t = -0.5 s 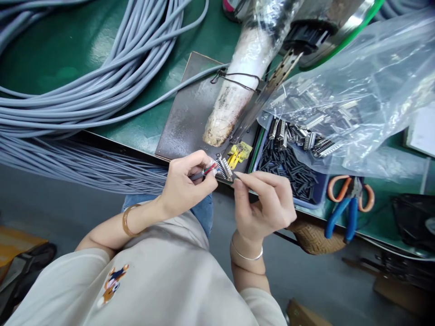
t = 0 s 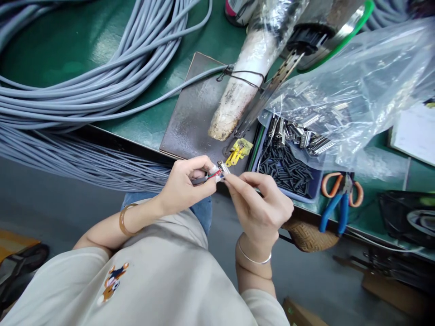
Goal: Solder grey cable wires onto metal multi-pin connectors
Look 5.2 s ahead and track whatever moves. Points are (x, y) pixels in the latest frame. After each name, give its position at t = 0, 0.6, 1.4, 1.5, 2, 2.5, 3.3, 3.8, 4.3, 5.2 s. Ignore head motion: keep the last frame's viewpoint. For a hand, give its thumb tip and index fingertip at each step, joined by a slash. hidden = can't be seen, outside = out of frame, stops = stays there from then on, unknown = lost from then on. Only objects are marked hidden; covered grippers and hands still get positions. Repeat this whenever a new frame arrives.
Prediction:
metal multi-pin connector: (224, 170) (220, 183) (219, 181) (219, 184) (222, 184) (220, 193) (226, 184) (207, 190) (212, 183) (217, 170)
grey cable with coloured wire ends: (200, 180) (202, 182) (198, 189) (197, 189) (200, 186) (204, 184) (198, 185) (183, 186) (189, 187) (198, 180)
thin silver solder wire: (267, 148) (266, 158) (261, 154) (262, 153) (262, 152) (264, 152) (268, 152) (272, 160) (263, 156) (271, 140)
left hand: (219, 183)/(211, 181) (211, 191)/(210, 181) (217, 194)/(211, 185) (217, 191)/(212, 187) (222, 193)/(214, 189) (220, 196)/(207, 188) (218, 196)/(211, 186) (192, 191)/(182, 187) (199, 184)/(188, 180) (215, 180)/(205, 180)
right hand: (235, 180)/(226, 174) (236, 185)/(232, 174) (221, 186)/(223, 194) (222, 186)/(224, 195) (222, 184)/(226, 193) (223, 182)/(223, 190) (217, 189)/(216, 192) (243, 208)/(237, 203) (208, 201)/(212, 209) (223, 181)/(224, 182)

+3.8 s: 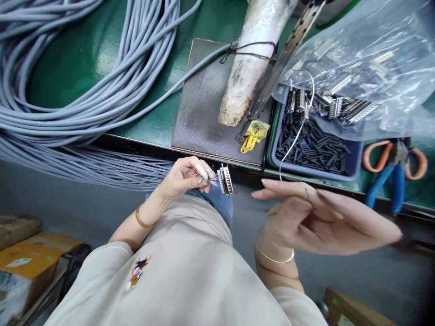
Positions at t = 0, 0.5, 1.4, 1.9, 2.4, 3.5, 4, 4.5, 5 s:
metal multi-pin connector: (226, 180) (230, 172) (233, 159) (240, 143) (245, 136) (239, 143) (241, 137) (243, 136) (239, 140)
grey cable with coloured wire ends: (200, 179) (206, 180) (215, 171) (217, 157) (218, 151) (223, 151) (222, 149) stops
thin silver solder wire: (296, 138) (285, 136) (292, 116) hidden hidden hidden hidden hidden hidden
left hand: (210, 183)/(200, 181) (217, 176)/(204, 173) (233, 169)/(222, 171) (237, 154)/(227, 156) (239, 147)/(229, 150) (244, 158)/(227, 154) (246, 147)/(228, 147) (244, 148)/(228, 147) (239, 151)/(225, 150)
right hand: (268, 195)/(260, 190) (229, 192)/(234, 199) (242, 170)/(243, 170) (247, 159)/(249, 164) (247, 150)/(249, 154) (249, 152)/(253, 157) (246, 151)/(251, 156) stops

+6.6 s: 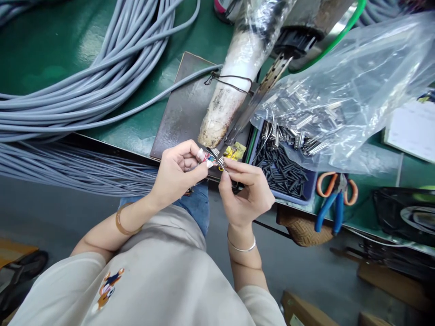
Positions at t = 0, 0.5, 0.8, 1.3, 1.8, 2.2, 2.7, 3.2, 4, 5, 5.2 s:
metal multi-pin connector: (217, 158) (218, 158) (216, 159) (216, 157) (216, 162) (224, 181) (217, 191) (205, 175) (213, 163) (217, 156) (217, 158)
grey cable with coloured wire ends: (198, 163) (198, 163) (196, 164) (194, 165) (196, 169) (197, 183) (191, 200) (188, 181) (195, 168) stops
thin silver solder wire: (265, 143) (265, 143) (265, 144) (263, 142) (261, 141) (262, 152) (264, 161) (268, 171) hidden hidden hidden
left hand: (216, 167)/(201, 166) (222, 168)/(203, 165) (215, 168)/(201, 166) (212, 163)/(201, 164) (222, 174)/(201, 170) (217, 195)/(205, 175) (206, 208)/(202, 203) (203, 190)/(193, 186) (208, 175)/(196, 169) (209, 165)/(203, 165) (207, 167)/(203, 167)
right hand: (221, 173)/(224, 178) (218, 173)/(221, 176) (218, 173)/(222, 179) (218, 169)/(220, 172) (219, 184)/(224, 190) (220, 187)/(225, 193) (221, 184)/(230, 194) (260, 204)/(277, 199) (218, 188)/(217, 186) (220, 175)/(223, 179) (219, 174)/(222, 179)

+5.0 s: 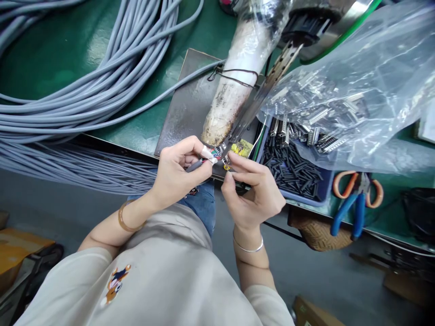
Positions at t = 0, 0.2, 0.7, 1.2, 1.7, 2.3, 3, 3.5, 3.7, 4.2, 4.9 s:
metal multi-pin connector: (222, 155) (222, 156) (221, 157) (222, 172) (230, 219) (215, 183) (220, 190) (223, 184) (223, 181) (223, 182) (211, 168)
grey cable with coloured wire ends: (197, 163) (196, 166) (195, 167) (197, 183) (204, 220) (194, 185) (198, 191) (196, 196) (197, 194) (197, 195) (194, 178)
thin silver solder wire: hidden hidden hidden (275, 158) (290, 160) (297, 170) (265, 157) (271, 156) (268, 155) (260, 155) (264, 149)
left hand: (213, 164)/(207, 164) (211, 166)/(208, 166) (211, 167)/(207, 167) (213, 185)/(209, 184) (216, 230)/(216, 228) (216, 190)/(206, 184) (213, 196)/(212, 194) (210, 205)/(214, 187) (214, 201)/(214, 190) (217, 203)/(213, 205) (210, 179)/(207, 171)
right hand: (225, 174)/(227, 178) (225, 174)/(227, 178) (223, 174)/(225, 180) (223, 196)/(225, 188) (282, 190)/(272, 193) (297, 164)/(298, 168) (220, 185)/(222, 195) (229, 187)/(235, 183) (228, 186)/(227, 174) (229, 186)/(223, 176) (233, 184)/(236, 184)

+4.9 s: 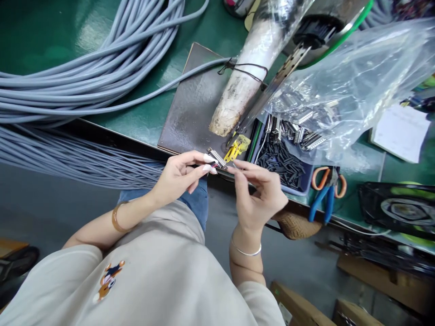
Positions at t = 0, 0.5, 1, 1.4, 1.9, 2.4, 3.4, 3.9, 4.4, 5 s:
metal multi-pin connector: (217, 158) (220, 161) (221, 159) (221, 158) (227, 158) (228, 166) (221, 161) (223, 155) (223, 150) (228, 146)
grey cable with coloured wire ends: (200, 168) (201, 169) (201, 169) (199, 171) (203, 175) (203, 177) (200, 168) (201, 164) (200, 163) (201, 157)
left hand: (217, 168)/(211, 162) (216, 168)/(208, 161) (220, 172)/(208, 171) (220, 172)/(210, 173) (222, 174)/(221, 165) (212, 180)/(218, 173) (216, 169)/(206, 169) (227, 167)/(209, 165) (224, 159)/(212, 164) (222, 151)/(215, 156)
right hand: (235, 174)/(238, 174) (227, 171)/(228, 175) (231, 168)/(233, 174) (230, 169)/(230, 173) (239, 165)/(241, 168) (219, 180)/(221, 188) (243, 176)/(248, 175) (227, 169)/(229, 170) (226, 165)/(227, 168) (228, 161)/(230, 164)

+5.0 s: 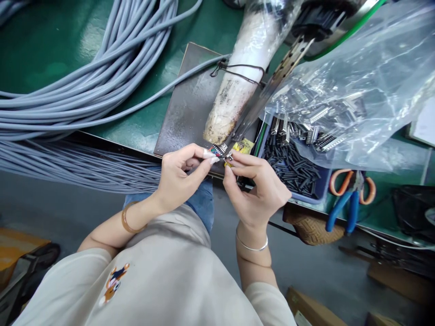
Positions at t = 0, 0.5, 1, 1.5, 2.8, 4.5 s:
metal multi-pin connector: (224, 153) (225, 153) (222, 156) (216, 155) (224, 153) (216, 214)
grey cable with coloured wire ends: (196, 166) (195, 166) (196, 172) (196, 167) (196, 167) (194, 213)
thin silver solder wire: hidden hidden hidden (281, 152) hidden (283, 171)
left hand: (218, 159)/(212, 164) (218, 160)/(213, 164) (218, 169)/(209, 169) (213, 171)/(202, 170) (217, 162)/(209, 165) (199, 215)/(202, 218)
right hand: (226, 169)/(227, 172) (224, 166)/(226, 172) (225, 170)/(227, 179) (273, 189)/(310, 181) (226, 165)/(229, 166) (285, 210)/(334, 208)

